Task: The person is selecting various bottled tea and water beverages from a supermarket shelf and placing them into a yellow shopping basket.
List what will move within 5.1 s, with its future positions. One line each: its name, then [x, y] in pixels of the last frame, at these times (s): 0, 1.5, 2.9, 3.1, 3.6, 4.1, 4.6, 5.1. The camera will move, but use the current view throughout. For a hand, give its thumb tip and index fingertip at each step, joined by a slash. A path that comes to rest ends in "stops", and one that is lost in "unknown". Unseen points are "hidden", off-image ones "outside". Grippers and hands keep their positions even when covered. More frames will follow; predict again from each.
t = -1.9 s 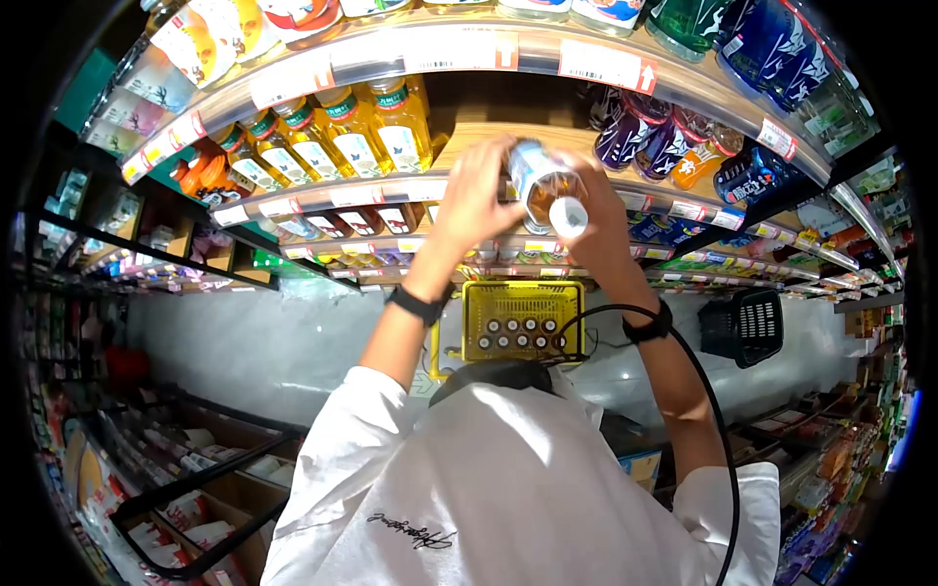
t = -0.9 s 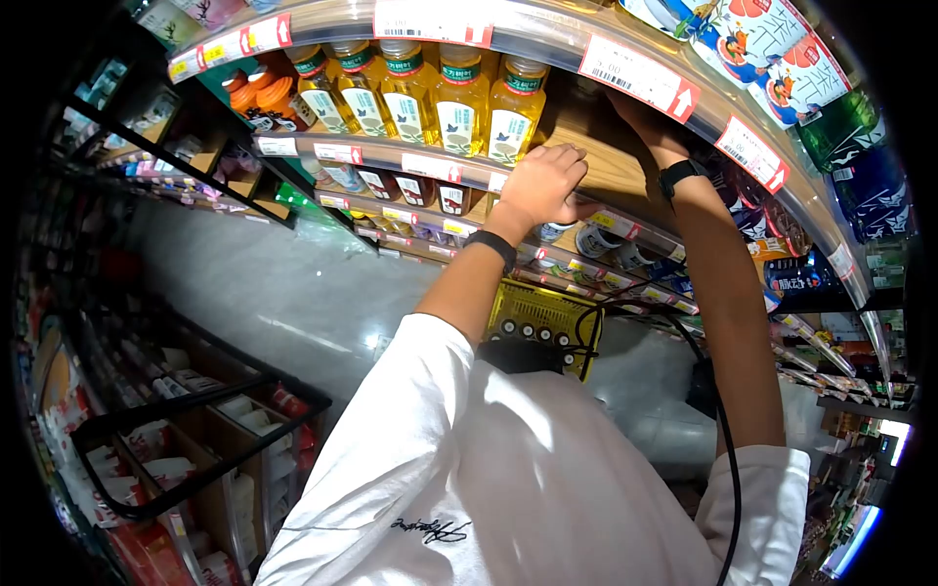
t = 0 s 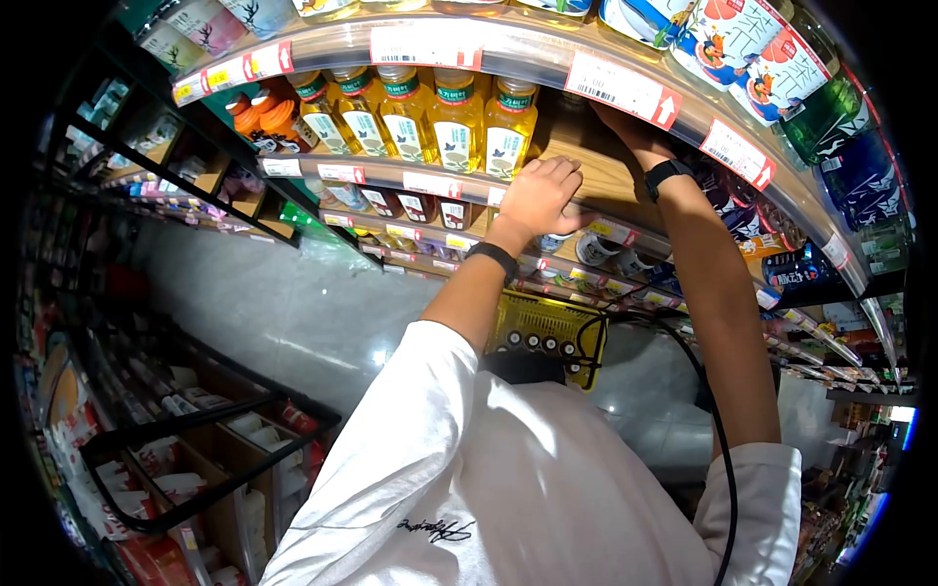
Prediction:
amber tea bottle with white cap and blue-white label: [567, 349] [567, 349] [625, 318] [649, 298] [654, 222] [617, 126] [607, 114] [610, 113]
left hand: [594, 214]/[576, 173] [511, 267]/[511, 256] [624, 355]/[613, 308] [649, 337]/[631, 285] [643, 227]/[648, 175] [610, 184]/[586, 170] [609, 182]/[588, 179] [608, 184]/[591, 180]
right hand: [584, 92]/[598, 68] [576, 344]/[580, 337] [678, 297]/[672, 299] [660, 321]/[674, 277] [669, 254]/[698, 205] [616, 123]/[634, 107] [622, 99]/[631, 82] [622, 102]/[632, 83]

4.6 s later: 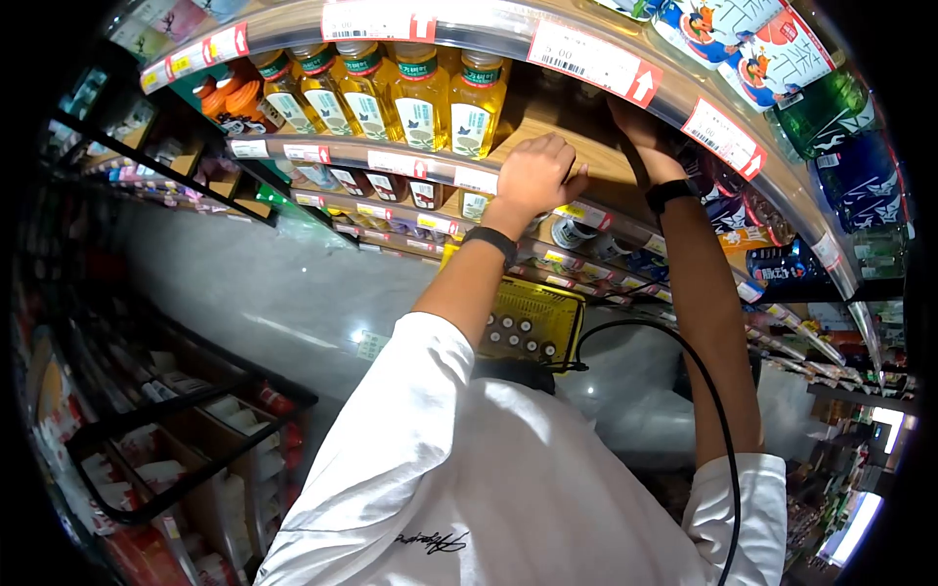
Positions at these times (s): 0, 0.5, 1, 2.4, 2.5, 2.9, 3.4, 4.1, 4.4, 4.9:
amber tea bottle with white cap and blue-white label: [548, 350] [548, 350] [548, 350] [571, 348] [567, 343] [609, 324] [659, 269] [627, 131] [621, 128] [628, 122]
left hand: [585, 164]/[562, 159] [585, 166]/[566, 161] [585, 176]/[573, 160] [468, 371]/[473, 354] [508, 372]/[508, 339] [590, 338]/[593, 286] [625, 275]/[643, 221] [593, 178]/[563, 148] [586, 179]/[561, 156] [587, 176]/[564, 157]
right hand: [605, 79]/[616, 62] [604, 82]/[616, 63] [608, 256]/[614, 237] [575, 344]/[585, 342] [591, 339]/[599, 339] [628, 312]/[630, 309] [641, 290]/[683, 239] [635, 119]/[651, 122] [619, 121]/[638, 118] [616, 112]/[631, 101]

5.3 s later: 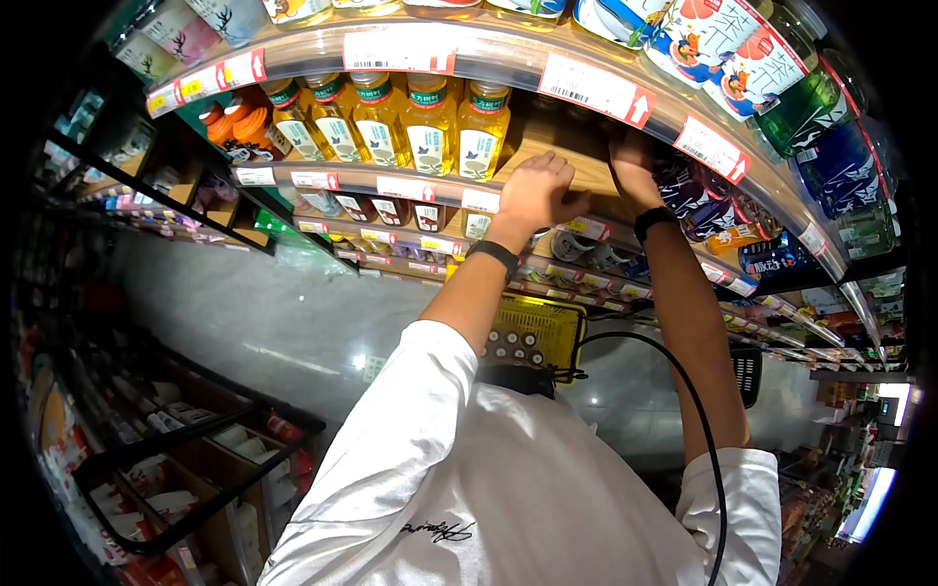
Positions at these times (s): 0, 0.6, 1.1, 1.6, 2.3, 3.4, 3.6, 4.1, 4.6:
amber tea bottle with white cap and blue-white label: [616, 132] hidden hidden hidden hidden [656, 147] [656, 147] hidden hidden
amber tea bottle with white cap and blue-white label: [536, 357] [536, 357] [536, 357] [536, 357] [552, 365] [619, 303] [597, 238] [545, 123] [536, 122]
left hand: [585, 192]/[563, 175] [584, 185]/[562, 174] [558, 229]/[556, 215] [434, 386]/[432, 379] [463, 393]/[454, 378] [603, 317]/[608, 262] [613, 255]/[612, 193] [563, 142]/[553, 123] [552, 127]/[539, 112]
right hand: [605, 123]/[618, 110] [606, 130]/[617, 112] [609, 304]/[607, 286] [538, 365]/[543, 353] [562, 360]/[571, 356] [616, 341]/[653, 281] [631, 334]/[673, 272] [660, 328]/[663, 318] [661, 331]/[663, 324]

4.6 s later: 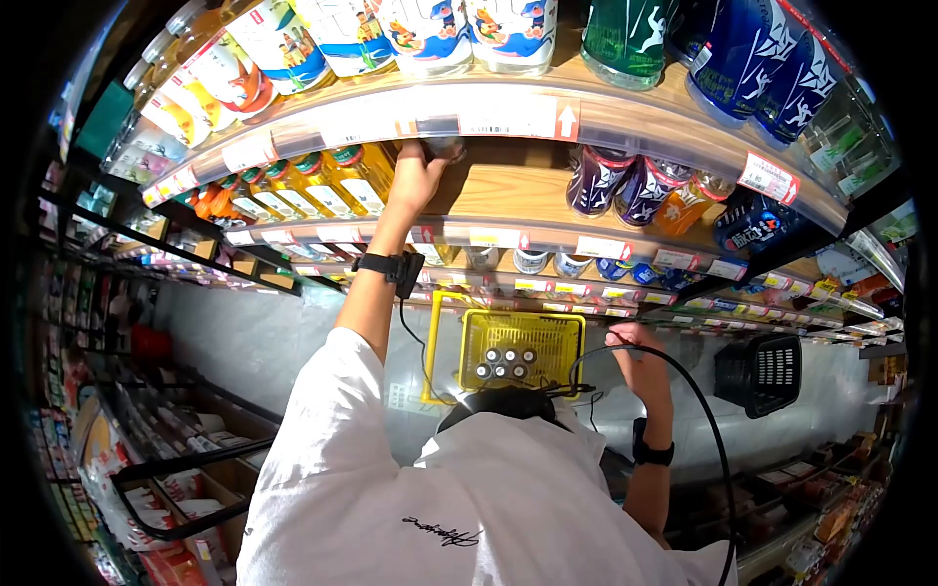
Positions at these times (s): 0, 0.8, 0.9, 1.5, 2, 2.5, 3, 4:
amber tea bottle with white cap and blue-white label: [517, 372] [517, 372] [517, 372] [517, 372] [517, 372] [517, 372] [517, 372] [523, 352]
left hand: [451, 147]/[438, 136] [445, 141]/[432, 130] [445, 140]/[432, 130] [446, 135]/[428, 121] [448, 136]/[419, 113] [418, 331]/[416, 315] [400, 447]/[404, 450] [492, 393]/[487, 348]
right hand: [610, 337]/[614, 329] [593, 339]/[596, 330] [592, 341]/[595, 333] [587, 355]/[589, 347] [588, 377]/[592, 365] [545, 382]/[553, 377] [513, 376]/[518, 361] [500, 370]/[513, 342]

